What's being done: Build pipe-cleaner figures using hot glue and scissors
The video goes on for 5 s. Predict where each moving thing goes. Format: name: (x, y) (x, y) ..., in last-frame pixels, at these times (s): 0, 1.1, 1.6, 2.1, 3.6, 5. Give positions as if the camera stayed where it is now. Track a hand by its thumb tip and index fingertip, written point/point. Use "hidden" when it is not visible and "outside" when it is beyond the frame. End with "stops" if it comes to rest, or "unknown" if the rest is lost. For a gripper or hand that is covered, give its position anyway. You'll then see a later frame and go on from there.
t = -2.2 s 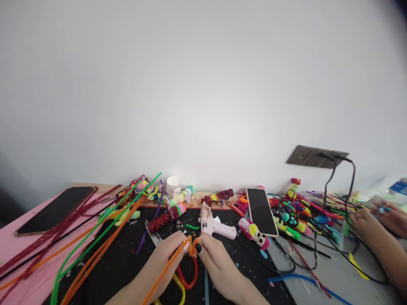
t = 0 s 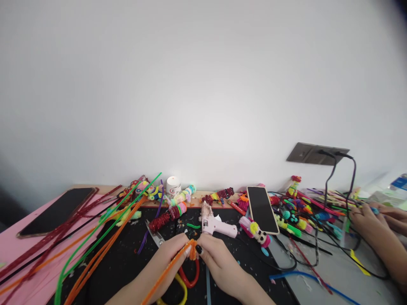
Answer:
right hand: (199, 246)/(189, 256) (198, 246)/(185, 263) (199, 247)/(187, 265) (196, 247)/(185, 258) (198, 247)/(191, 260) (198, 248)/(189, 259)

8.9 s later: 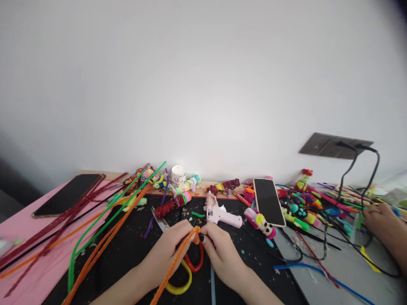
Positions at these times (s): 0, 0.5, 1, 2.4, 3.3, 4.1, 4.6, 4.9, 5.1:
orange pipe cleaner with folded end: (176, 263) (179, 264) (177, 264) (191, 263) (192, 261) (191, 262) (196, 262) (193, 258) (192, 260)

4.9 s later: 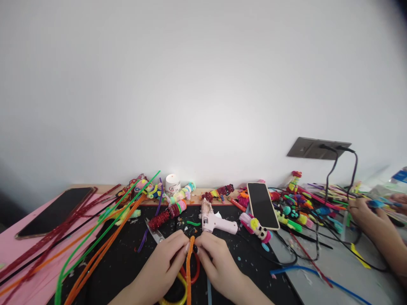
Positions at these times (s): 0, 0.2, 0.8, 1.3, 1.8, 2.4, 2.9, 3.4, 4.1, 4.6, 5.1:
orange pipe cleaner with folded end: (188, 269) (187, 271) (177, 268) (175, 268) (175, 268) (176, 270) (178, 269) (179, 271) (182, 272) (180, 266) (181, 268)

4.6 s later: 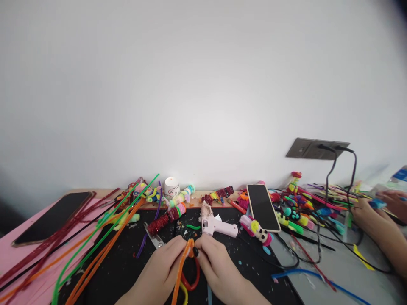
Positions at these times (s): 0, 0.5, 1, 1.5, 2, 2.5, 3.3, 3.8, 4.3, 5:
orange pipe cleaner with folded end: (180, 271) (180, 272) (180, 274) (181, 272) (181, 271) (183, 272) (183, 278) (186, 280) (186, 280) (184, 275)

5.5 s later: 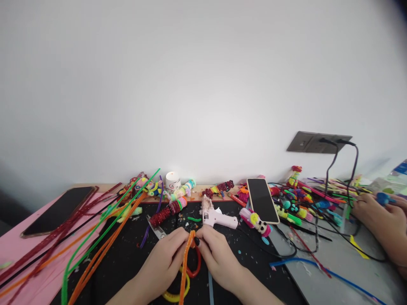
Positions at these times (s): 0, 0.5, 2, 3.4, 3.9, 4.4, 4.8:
orange pipe cleaner with folded end: (184, 266) (186, 266) (221, 278) (208, 262) (199, 199) (182, 187) (192, 189)
left hand: (189, 241)/(190, 255) (190, 242)/(189, 256) (179, 228)/(182, 224) (182, 226)/(184, 217) (175, 218)/(175, 212) stops
right hand: (201, 241)/(195, 248) (200, 241)/(194, 251) (205, 231)/(206, 247) (205, 235)/(200, 245) (223, 226)/(217, 208) (219, 220)/(218, 204) (219, 221)/(217, 205)

